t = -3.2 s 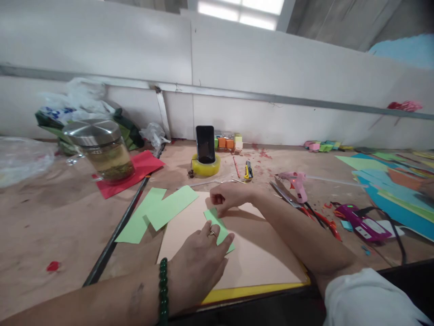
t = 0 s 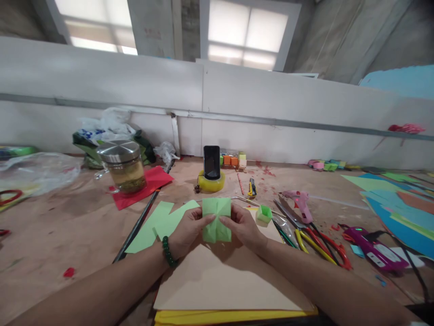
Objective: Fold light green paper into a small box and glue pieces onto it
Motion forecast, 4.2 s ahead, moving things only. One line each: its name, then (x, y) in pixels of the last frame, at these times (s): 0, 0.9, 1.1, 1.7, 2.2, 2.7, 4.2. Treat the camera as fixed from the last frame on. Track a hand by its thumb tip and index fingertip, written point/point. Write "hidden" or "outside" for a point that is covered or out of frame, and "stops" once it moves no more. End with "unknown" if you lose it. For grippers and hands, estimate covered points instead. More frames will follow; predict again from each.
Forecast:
folded light green paper: (217, 220) (221, 224) (224, 229) (220, 225) (220, 221) (220, 225) (226, 227)
left hand: (219, 216)/(219, 212) (204, 224)/(205, 192) (210, 227)/(217, 223) (213, 229)/(219, 220) (208, 229)/(215, 233) (203, 258)/(205, 265) (208, 224)/(226, 223)
right hand: (219, 217)/(218, 209) (227, 221)/(220, 208) (233, 225)/(224, 221) (229, 228)/(223, 221) (231, 246)/(222, 248) (246, 240)/(245, 250) (228, 221)/(228, 218)

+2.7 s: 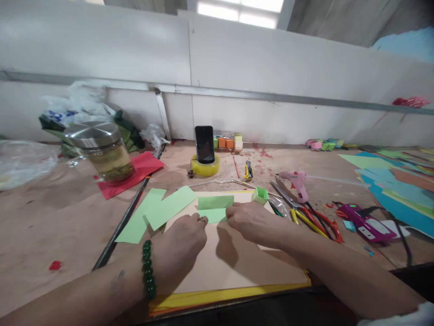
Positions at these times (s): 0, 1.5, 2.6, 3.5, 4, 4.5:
folded light green paper: (215, 209) (221, 211) (215, 218) (213, 222) (215, 215) (214, 216)
left hand: (198, 241)/(201, 248) (201, 209)/(220, 207) (193, 213)/(206, 221) (208, 224)/(201, 232) (214, 235)/(216, 240) (209, 256)/(201, 265)
right hand: (241, 222)/(240, 232) (223, 205)/(223, 202) (236, 209)/(216, 210) (219, 218)/(212, 204) (223, 223)/(211, 201) (219, 201)/(217, 200)

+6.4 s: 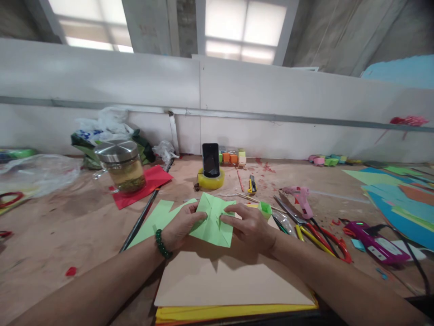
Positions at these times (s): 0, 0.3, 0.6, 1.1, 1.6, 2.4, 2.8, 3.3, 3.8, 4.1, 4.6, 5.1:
folded light green paper: (214, 220) (216, 224) (216, 223) (217, 204) (218, 202) (221, 204) (220, 204) (217, 202) (218, 203) (218, 206) stops
left hand: (214, 218)/(217, 209) (218, 216)/(221, 212) (218, 213)/(220, 213) (208, 211)/(207, 187) (217, 218)/(218, 215) (216, 209)/(213, 200) (217, 210)/(215, 205) (216, 209)/(213, 204) (216, 212)/(214, 208) (216, 211)/(214, 212) (217, 212)/(213, 214) (216, 212)/(214, 210)
right hand: (233, 218)/(222, 220) (231, 223)/(222, 225) (233, 224)/(220, 225) (231, 215)/(224, 214) (229, 213)/(224, 213) (227, 213)/(233, 193) (227, 207)/(226, 203) (227, 207)/(228, 206) (226, 208)/(226, 209) (224, 211)/(225, 209) (225, 212)/(227, 212) (228, 212)/(226, 209)

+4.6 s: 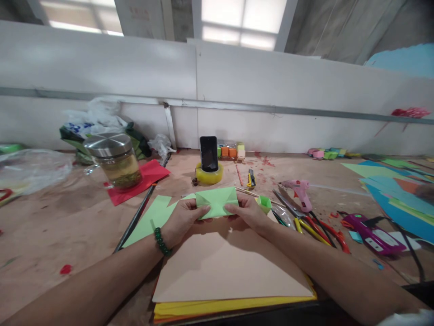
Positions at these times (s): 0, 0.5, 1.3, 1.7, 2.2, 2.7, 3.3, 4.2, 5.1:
folded light green paper: (217, 203) (218, 203) (217, 205) (216, 205) (217, 216) (222, 213) (221, 223) (223, 227) (225, 219)
left hand: (216, 207)/(211, 209) (215, 207)/(213, 205) (201, 200)/(208, 207) (213, 205)/(207, 211) (217, 222)/(215, 224) (219, 216)/(220, 217) (214, 222)/(214, 237) (226, 229)/(217, 240) (216, 224)/(221, 225)
right hand: (224, 206)/(225, 207) (227, 206)/(225, 204) (232, 211)/(224, 207) (231, 213)/(221, 211) (219, 228)/(213, 217) (222, 229)/(219, 225) (224, 240)/(225, 235) (226, 244)/(227, 236) (223, 224)/(225, 230)

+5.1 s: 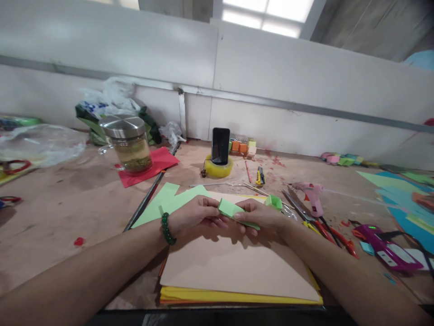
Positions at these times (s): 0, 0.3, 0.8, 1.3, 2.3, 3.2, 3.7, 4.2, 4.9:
folded light green paper: (234, 213) (234, 213) (232, 215) (232, 219) (231, 220) (228, 212) (223, 219) stops
left hand: (225, 217)/(229, 219) (225, 218)/(231, 220) (233, 216)/(225, 222) (236, 222)/(224, 228) (237, 225)/(222, 231) (234, 221)/(220, 223) (218, 221)/(223, 206) (216, 223)/(231, 211) (210, 226)/(218, 219)
right hand: (232, 218)/(232, 223) (232, 223)/(234, 224) (230, 226)/(234, 228) (229, 230)/(234, 230) (236, 230)/(225, 221) (236, 221)/(233, 215) (235, 223)/(228, 213) (234, 223)/(230, 211) (233, 225)/(229, 204)

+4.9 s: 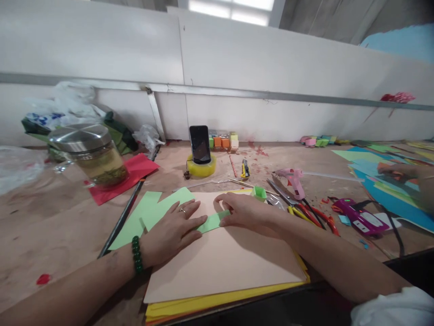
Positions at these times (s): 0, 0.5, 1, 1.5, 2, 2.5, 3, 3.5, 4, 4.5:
left hand: (198, 231)/(206, 221) (197, 232)/(202, 229) (199, 239)/(205, 239) (201, 241)/(204, 242) (199, 242)/(201, 239) (202, 243)/(205, 235) (197, 242)/(204, 235) (196, 242)/(201, 238) (196, 242)/(205, 234) (210, 259)/(212, 244)
right hand: (221, 225)/(215, 203) (222, 224)/(217, 206) (210, 215)/(216, 217) (226, 211)/(228, 209) (204, 220)/(208, 220) (224, 211)/(228, 208) (212, 218)/(213, 216) (207, 216)/(210, 215) (225, 214)/(225, 207) (222, 241)/(233, 247)

